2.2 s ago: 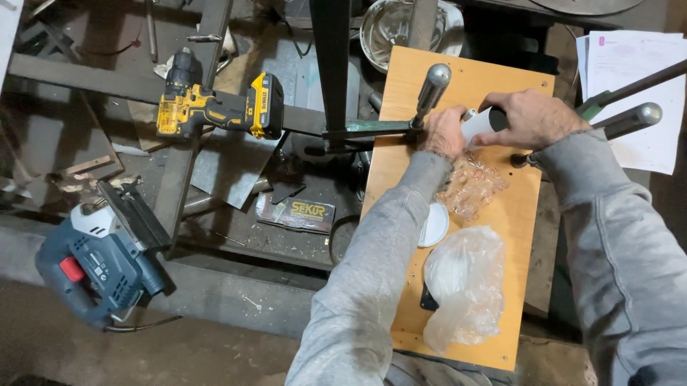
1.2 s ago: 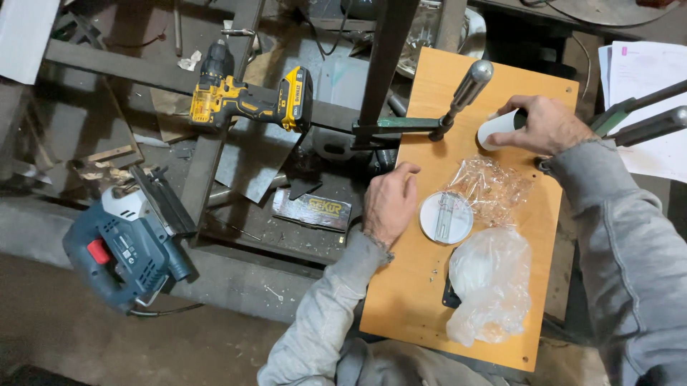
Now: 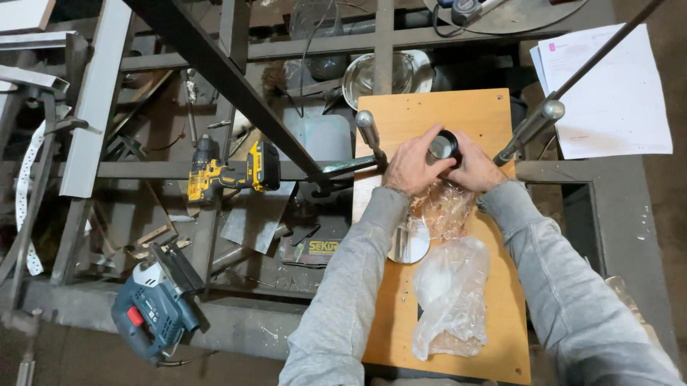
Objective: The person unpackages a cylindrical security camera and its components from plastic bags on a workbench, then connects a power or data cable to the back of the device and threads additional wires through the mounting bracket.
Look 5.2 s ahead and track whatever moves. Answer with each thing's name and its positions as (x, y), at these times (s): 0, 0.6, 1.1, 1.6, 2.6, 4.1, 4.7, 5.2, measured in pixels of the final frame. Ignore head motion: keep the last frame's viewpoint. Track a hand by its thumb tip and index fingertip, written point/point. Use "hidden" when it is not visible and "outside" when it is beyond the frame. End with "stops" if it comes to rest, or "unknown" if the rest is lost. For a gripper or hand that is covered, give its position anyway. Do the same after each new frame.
white cylindrical fixture with black rim, stem and wires: (442, 148) (439, 143) (441, 142) (441, 146) (438, 147) (368, 334) (376, 374) (341, 376)
left hand: (453, 161)/(438, 123) (449, 155)/(432, 120) (450, 153)/(433, 119) (454, 158)/(437, 131) (453, 160)/(433, 132) outside/(384, 306) outside/(385, 343) outside/(361, 340)
right hand: (438, 173)/(439, 135) (437, 164)/(437, 135) (441, 161)/(434, 142) (444, 161)/(435, 140) (448, 162)/(439, 139) (430, 342)/(413, 310) (435, 376)/(415, 343) outside/(423, 326)

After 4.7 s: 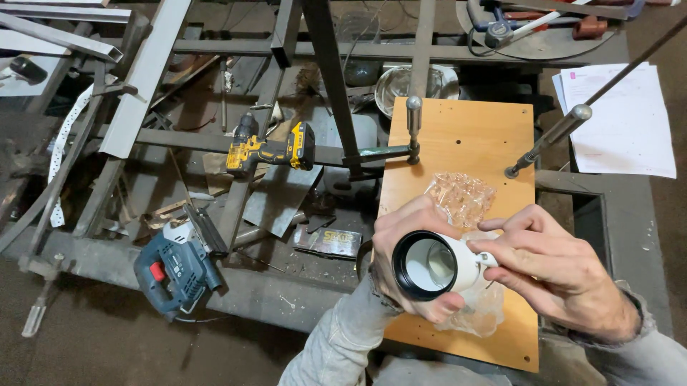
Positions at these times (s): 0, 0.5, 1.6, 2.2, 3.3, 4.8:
white cylindrical fixture with black rim, stem and wires: (438, 265) (419, 246) (458, 273) (463, 238) (484, 268) (478, 304)
left hand: (466, 304)/(449, 236) (440, 268)/(430, 232) (520, 314)/(435, 244) (487, 250)/(444, 217) (478, 259)/(487, 262) (533, 343)/(486, 263)
right hand: (484, 278)/(473, 241) (495, 313)/(480, 229) (499, 260)/(478, 222) (518, 244)/(485, 188) (557, 222)/(511, 209) (564, 230)/(511, 238)

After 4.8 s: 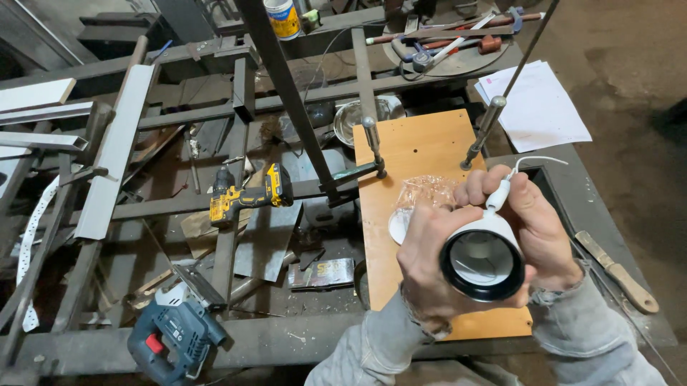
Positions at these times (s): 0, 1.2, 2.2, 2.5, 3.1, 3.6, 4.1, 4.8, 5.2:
white cylindrical fixture with black rim, stem and wires: (481, 257) (432, 266) (412, 250) (414, 249) (403, 233) (409, 229) (413, 231) (406, 217) (410, 223)
left hand: (535, 274)/(476, 215) (455, 304)/(450, 244) (396, 270)/(444, 245) (398, 268)/(448, 248) (379, 242)/(422, 221) (384, 234)/(420, 215) (393, 229)/(418, 217) (373, 200)/(423, 215) (370, 213)/(428, 220)
right hand: (527, 177)/(489, 197) (501, 259)/(474, 253) (478, 280)/(463, 249) (478, 282)/(466, 255) (490, 293)/(471, 224) (474, 242)/(475, 214) (489, 234)/(476, 212) (498, 217)/(515, 155) (467, 214)/(456, 194)

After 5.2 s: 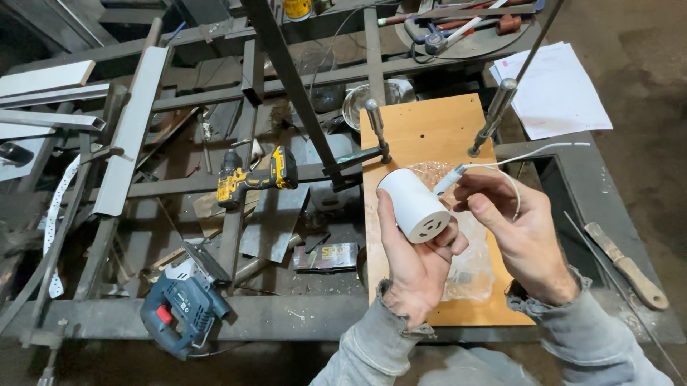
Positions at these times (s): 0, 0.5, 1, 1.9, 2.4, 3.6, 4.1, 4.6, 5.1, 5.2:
white cylindrical fixture with black rim, stem and wires: (414, 206) (437, 230) (456, 254) (471, 270) (461, 258) (458, 266) (445, 242) (443, 258) (468, 278) (465, 281)
left hand: (374, 195)/(432, 203) (466, 242)/(447, 206) (502, 252)/(447, 209) (478, 254)/(449, 225) (440, 237)/(454, 234) (452, 250)/(452, 220) (484, 272)/(463, 227) (490, 268)/(455, 223) (459, 259)/(460, 230) (470, 266)/(461, 233)
right hand: (472, 198)/(462, 178) (493, 183)/(478, 175) (505, 196)/(484, 204) (510, 211)/(486, 218) (552, 201)/(541, 195) (498, 201)/(482, 223) (514, 202)/(512, 234) (558, 200)/(535, 226) (496, 208)/(487, 235) (503, 211)/(503, 243)

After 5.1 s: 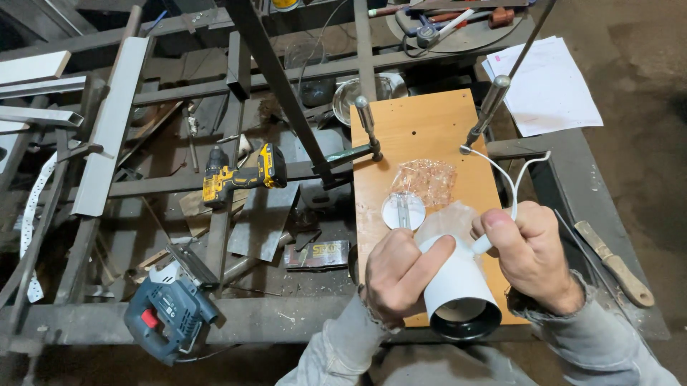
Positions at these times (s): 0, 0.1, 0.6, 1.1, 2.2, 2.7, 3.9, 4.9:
white cylindrical fixture with black rim, stem and wires: (458, 288) (455, 293) (449, 275) (439, 270) (437, 281) (450, 289) (454, 286) (447, 245)
left hand: (449, 269)/(449, 242) (460, 276)/(450, 243) (490, 305)/(468, 261) (477, 294)/(452, 248) (483, 301)/(451, 250) (489, 298)/(456, 236) (499, 315)/(474, 246) (462, 249)/(466, 240)
right hand: (487, 214)/(478, 241) (495, 219)/(494, 251) (515, 226)/(530, 260) (530, 237)/(512, 255) (508, 240)/(508, 259) (520, 242)/(524, 259) (536, 242)/(547, 263) (520, 213)/(528, 247)

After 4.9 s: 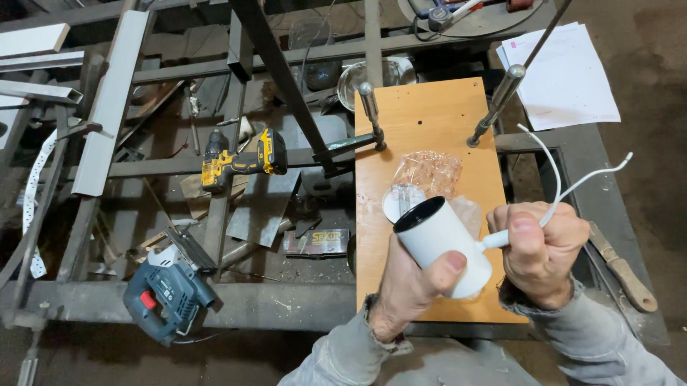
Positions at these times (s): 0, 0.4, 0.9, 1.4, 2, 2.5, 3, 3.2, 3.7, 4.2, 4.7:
white cylindrical fixture with black rim, stem and wires: (442, 247) (442, 276) (442, 250) (443, 286) (432, 248) (416, 259) (422, 287) (429, 291) (447, 289) (434, 283) (430, 279)
left hand: (456, 254)/(463, 242) (470, 274)/(451, 234) (437, 231)/(468, 244) (437, 265)/(439, 237) (427, 239)/(456, 242) (440, 284)/(429, 252) (469, 314)/(426, 252) (473, 309)/(434, 251) (429, 269)/(435, 239) (440, 267)/(429, 238) (468, 280)/(424, 235)
right hand: (521, 216)/(528, 251) (512, 220)/(524, 259) (509, 241)/(532, 262) (501, 224)/(510, 256) (507, 239)/(523, 256) (554, 235)/(503, 256) (498, 248)/(480, 259) (496, 249)/(496, 263) (505, 241)/(500, 259) (526, 254)/(484, 243) (490, 253)/(486, 260)

